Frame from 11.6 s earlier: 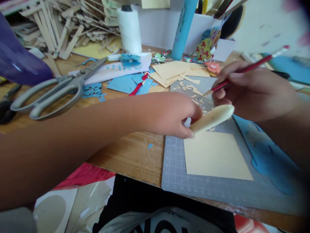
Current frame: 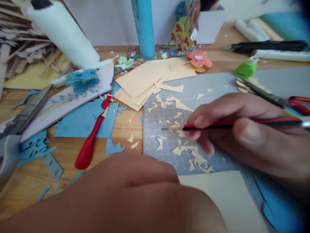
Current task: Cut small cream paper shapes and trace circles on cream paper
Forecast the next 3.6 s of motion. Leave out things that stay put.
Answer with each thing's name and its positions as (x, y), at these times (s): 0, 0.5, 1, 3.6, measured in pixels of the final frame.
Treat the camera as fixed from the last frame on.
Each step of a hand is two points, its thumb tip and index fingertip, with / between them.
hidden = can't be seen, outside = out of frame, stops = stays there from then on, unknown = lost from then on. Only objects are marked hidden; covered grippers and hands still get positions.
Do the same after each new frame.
cream plastic tube with rounded end: hidden (202, 208) hidden (234, 219)

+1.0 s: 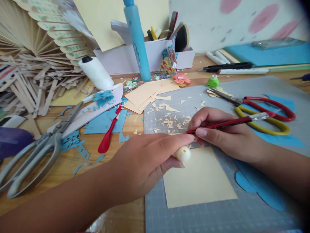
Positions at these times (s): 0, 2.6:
red and black pencil: (228, 123) (233, 147)
cream plastic tube with rounded end: (183, 155) (189, 155)
left hand: (180, 162)/(199, 145) (184, 156)/(188, 161)
right hand: (193, 130)/(197, 133) (194, 154)/(203, 164)

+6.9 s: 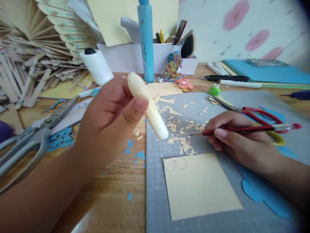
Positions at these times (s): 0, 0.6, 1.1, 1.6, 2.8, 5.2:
red and black pencil: (246, 129) (257, 123) (245, 126) (257, 126) (264, 168) hidden
cream plastic tube with rounded end: (148, 107) (207, 150) (204, 153) (208, 154) (208, 153) (211, 153)
left hand: (152, 92)/(150, 103) (210, 151)/(203, 151) (207, 157)/(201, 158) (215, 161)/(206, 156) (209, 161)/(205, 158) (211, 164)/(208, 153)
right hand: (214, 128)/(212, 133) (223, 121)/(213, 132) (212, 127)/(212, 136) (215, 130)/(216, 139) (220, 168)/(229, 178) unknown

